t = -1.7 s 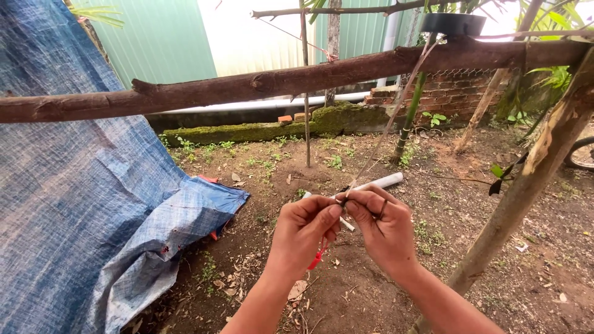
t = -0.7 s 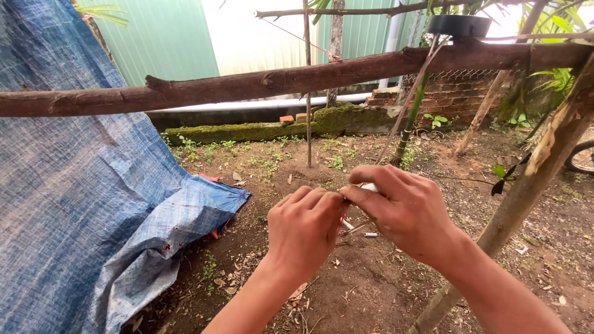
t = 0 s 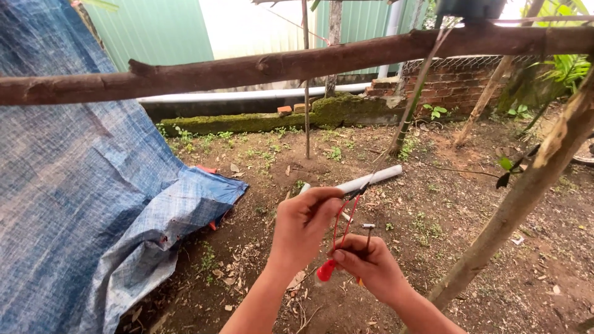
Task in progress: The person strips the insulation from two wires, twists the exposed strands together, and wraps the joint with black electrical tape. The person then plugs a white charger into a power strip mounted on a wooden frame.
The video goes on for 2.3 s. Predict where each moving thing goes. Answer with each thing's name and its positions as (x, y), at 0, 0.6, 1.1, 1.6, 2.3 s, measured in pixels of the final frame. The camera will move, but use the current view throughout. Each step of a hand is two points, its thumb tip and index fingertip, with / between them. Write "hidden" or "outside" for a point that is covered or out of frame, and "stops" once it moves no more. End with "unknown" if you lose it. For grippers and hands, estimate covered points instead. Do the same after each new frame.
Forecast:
small bulb in red socket with wires: (327, 268) (330, 265) (326, 263) (319, 263) (314, 263)
yellow-handled screwdriver: (365, 260) (362, 273) (356, 272) (349, 271) (344, 271)
left hand: (338, 203)/(344, 196) (321, 293)/(308, 265) (313, 286)/(294, 269) (307, 287)/(283, 273) (300, 287)/(277, 274)
right hand: (335, 257)/(331, 253) (344, 239)/(341, 242) (341, 237)/(336, 242) (338, 237)/(333, 241) (334, 240)/(329, 242)

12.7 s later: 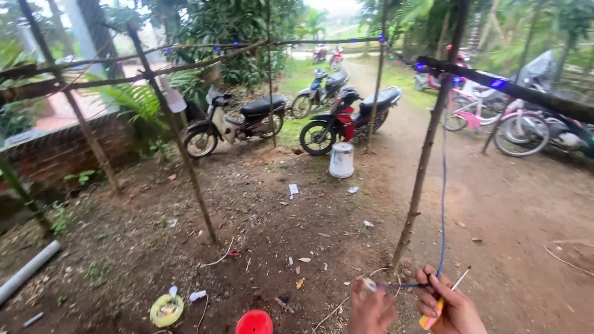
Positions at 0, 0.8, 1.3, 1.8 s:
yellow-handled screwdriver: (435, 310) outside hidden hidden
white plug with blue cord: (368, 287) outside outside outside
left hand: (371, 284)/(368, 284) outside outside outside
right hand: (432, 282)/(425, 272) outside unknown

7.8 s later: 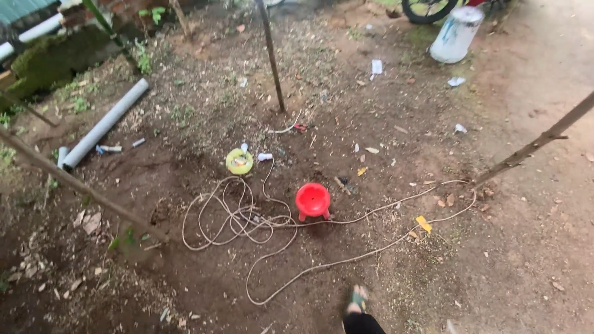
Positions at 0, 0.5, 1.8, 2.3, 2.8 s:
right hand: (516, 302)/(510, 289) (439, 219)/(437, 215) unknown

